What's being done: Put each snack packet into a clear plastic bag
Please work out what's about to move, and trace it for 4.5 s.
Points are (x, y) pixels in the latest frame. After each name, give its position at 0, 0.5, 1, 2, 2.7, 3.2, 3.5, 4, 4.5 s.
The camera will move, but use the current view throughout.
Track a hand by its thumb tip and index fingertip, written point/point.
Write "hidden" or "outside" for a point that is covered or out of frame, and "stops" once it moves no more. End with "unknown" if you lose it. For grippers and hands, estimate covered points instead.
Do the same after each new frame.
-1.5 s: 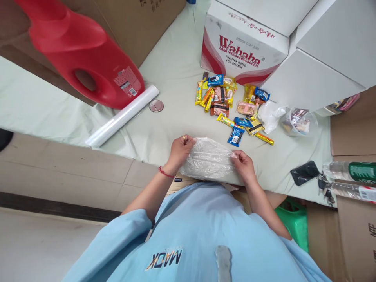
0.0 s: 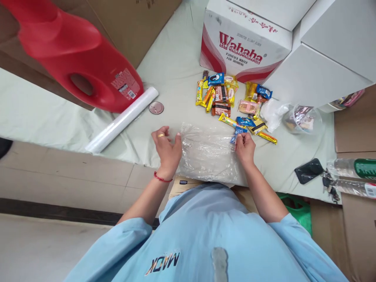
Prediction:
blue snack packet: (237, 135) (237, 135) (237, 135) (237, 135) (263, 124) (258, 122) (253, 119) (221, 140) (213, 146)
blue snack packet: (246, 122) (246, 122) (246, 122) (246, 122) (246, 121) (244, 119) (243, 117) (211, 152) (207, 147)
left hand: (178, 134)/(171, 128) (192, 158)/(197, 146) (192, 157)/(196, 144) (189, 153)/(191, 138) stops
right hand: (239, 133)/(238, 138) (245, 140)/(247, 136) (216, 130)/(216, 129) (249, 139)/(247, 142) (252, 128)/(255, 121) (252, 126)/(252, 122) (249, 124)/(249, 119) (219, 150)/(218, 146) (209, 153)/(208, 140)

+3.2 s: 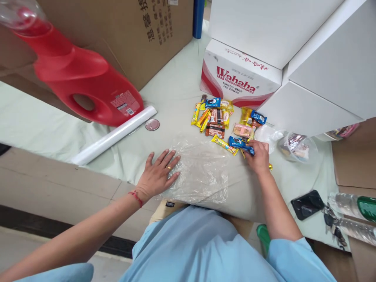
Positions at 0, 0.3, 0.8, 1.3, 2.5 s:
blue snack packet: (248, 149) (244, 145) (204, 167) (197, 172) (185, 173)
blue snack packet: (237, 143) (236, 141) (198, 175) (195, 169) (186, 169)
right hand: (245, 150)/(246, 146) (242, 147)/(243, 142) (208, 173)/(208, 169) (197, 176)/(199, 161) (193, 175)/(189, 158)

